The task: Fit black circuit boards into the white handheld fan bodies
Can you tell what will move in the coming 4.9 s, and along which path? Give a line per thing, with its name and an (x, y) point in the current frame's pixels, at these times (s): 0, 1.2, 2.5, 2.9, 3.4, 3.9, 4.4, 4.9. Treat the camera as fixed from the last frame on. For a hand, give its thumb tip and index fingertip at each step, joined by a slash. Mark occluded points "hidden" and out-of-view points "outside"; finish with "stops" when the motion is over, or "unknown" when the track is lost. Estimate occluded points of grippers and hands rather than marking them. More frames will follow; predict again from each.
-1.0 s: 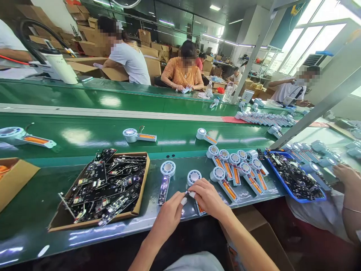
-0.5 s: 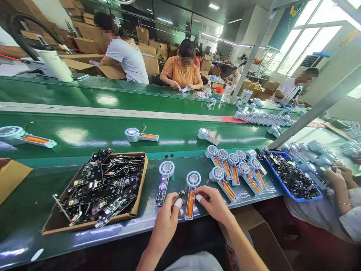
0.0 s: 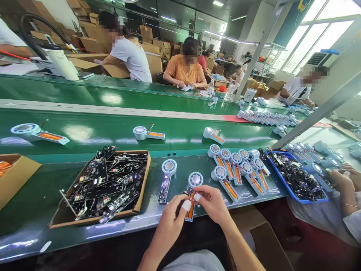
white handheld fan body with orange battery: (193, 193) (192, 197) (192, 199) (192, 201) (193, 200) (193, 201) (190, 202) (190, 200)
black circuit board: (183, 198) (182, 197) (181, 201) (182, 201) (178, 205) (180, 203) (178, 204) (182, 200)
left hand: (186, 202)/(191, 201) (186, 200)/(188, 203) (184, 205)/(186, 199) (181, 204)/(184, 199) (169, 214)/(188, 200) (175, 209)/(181, 196) (179, 208)/(185, 203) (185, 205)/(189, 206)
right hand: (193, 197)/(190, 192) (190, 201)/(184, 202) (192, 197)/(186, 197) (194, 200)/(186, 198) (194, 198)/(191, 196) (193, 202)/(186, 204) (192, 200)/(188, 203) (192, 203)/(186, 206)

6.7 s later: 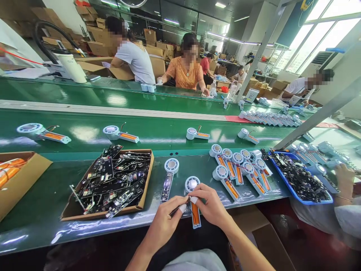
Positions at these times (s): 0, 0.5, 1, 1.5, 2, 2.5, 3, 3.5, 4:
white handheld fan body with orange battery: (194, 197) (196, 199) (191, 199) (187, 192) (186, 191) (187, 189) (188, 196) (189, 193) (187, 184)
black circuit board: (178, 207) (207, 218) (205, 200) (204, 196) (203, 198) (205, 192) (191, 211) (193, 204) (191, 199)
left hand: (184, 204)/(192, 201) (188, 198)/(190, 206) (193, 201)/(194, 197) (185, 198)/(184, 189) (187, 198)/(188, 188) (189, 193)/(189, 187) (187, 194)/(192, 198) (189, 199)/(188, 192) (187, 193)/(185, 184)
right hand: (191, 197)/(185, 199) (195, 198)/(196, 204) (199, 205)/(198, 196) (202, 197)/(202, 190) (203, 200)/(203, 201) (211, 193)/(204, 191) (190, 208)/(195, 224) (196, 205)/(195, 213) (195, 210)/(189, 189)

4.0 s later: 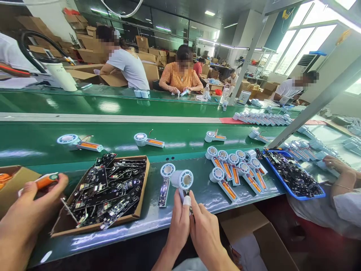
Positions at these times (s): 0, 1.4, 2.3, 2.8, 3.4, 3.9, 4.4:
white handheld fan body with orange battery: (184, 188) (184, 168) (193, 128) (204, 130) stops
black circuit board: (188, 203) (186, 174) (199, 146) (205, 134) stops
white fan body with fitted circuit board: (166, 182) (175, 175) (186, 129) (199, 132) stops
white handheld fan body with orange battery: (147, 141) (147, 141) (147, 141) (148, 131) (99, 139) (181, 173) (183, 177)
white handheld fan body with orange battery: (77, 143) (77, 143) (77, 143) (77, 143) (85, 145) (172, 176) (174, 184)
left hand: (184, 197)/(182, 188) (165, 182)/(177, 184) (167, 184)/(172, 178) (1, 178)/(62, 177) (126, 176)/(126, 169) (148, 180)/(153, 171) (101, 176)/(100, 173)
right hand: (193, 214)/(187, 193) (174, 193)/(180, 176) (189, 138)/(193, 127) (174, 149)/(170, 146) (127, 142)/(131, 144) (184, 180)/(186, 176) (186, 193)/(182, 183)

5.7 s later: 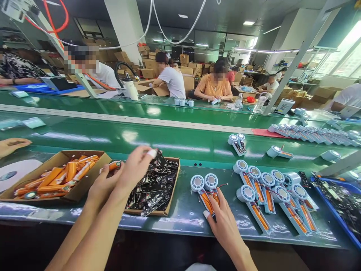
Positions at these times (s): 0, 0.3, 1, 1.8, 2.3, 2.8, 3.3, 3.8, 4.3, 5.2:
white handheld fan body with orange battery: (202, 192) (202, 190) (199, 190) (198, 208) (194, 205) (195, 205) (197, 211) (194, 212) stops
black circuit board: (159, 158) (173, 190) (179, 203) (185, 216) (184, 216) (185, 217) (186, 216) (181, 215) (185, 216) (181, 222)
left hand: (159, 151)/(157, 153) (170, 185)/(170, 185) unknown
right hand: (211, 211)/(208, 196) (212, 205)/(204, 201) (206, 199)/(202, 201) (201, 211)/(192, 210) (195, 213)/(189, 215) (192, 215)/(189, 220) (194, 214)/(185, 216) (210, 224)/(200, 213) (196, 218)/(187, 222) (193, 211)/(191, 218)

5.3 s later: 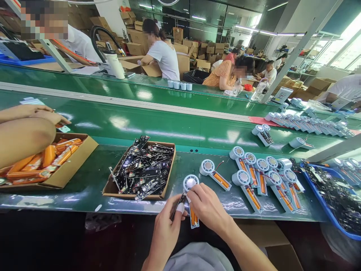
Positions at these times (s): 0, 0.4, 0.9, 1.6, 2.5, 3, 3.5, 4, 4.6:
left hand: (181, 205)/(182, 197) (179, 206)/(184, 197) (178, 202)/(182, 192) (176, 209)/(184, 197) (179, 206)/(184, 198) (181, 207)/(187, 198) (181, 207)/(186, 197) (180, 209)/(188, 197) (183, 204)/(189, 194)
right hand: (192, 196)/(189, 203) (190, 196)/(186, 199) (196, 198)/(193, 189) (190, 193)/(188, 190) (192, 198)/(186, 200) (191, 199)/(180, 196) (192, 200)/(184, 191) (191, 198)/(181, 192) (189, 197)/(184, 199)

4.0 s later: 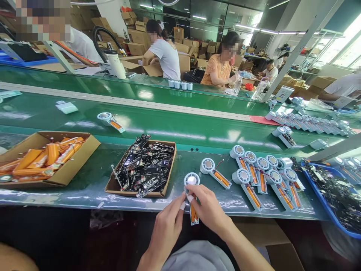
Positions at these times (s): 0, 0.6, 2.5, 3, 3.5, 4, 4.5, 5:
white handheld fan body with orange battery: (193, 194) (192, 195) (191, 195) (194, 193) (193, 183) (193, 181) stops
black circuit board: (183, 200) (182, 201) (199, 209) (198, 205) (198, 195) (194, 189) (198, 188) (198, 188)
black circuit board: hidden hidden hidden hidden hidden hidden (138, 184) (207, 189)
left hand: (180, 206)/(188, 194) (183, 201)/(190, 192) (189, 195)/(194, 197) (195, 199)/(194, 188) (193, 191)/(193, 182) (188, 192)/(194, 195) (125, 197)/(131, 189) (211, 201)/(206, 200)
right hand: (192, 196)/(181, 190) (189, 194)/(184, 197) (190, 212)/(201, 223) (198, 198)/(202, 215) (201, 205)/(197, 186) (199, 200)/(197, 180) (208, 196)/(206, 179) (221, 171)/(216, 171)

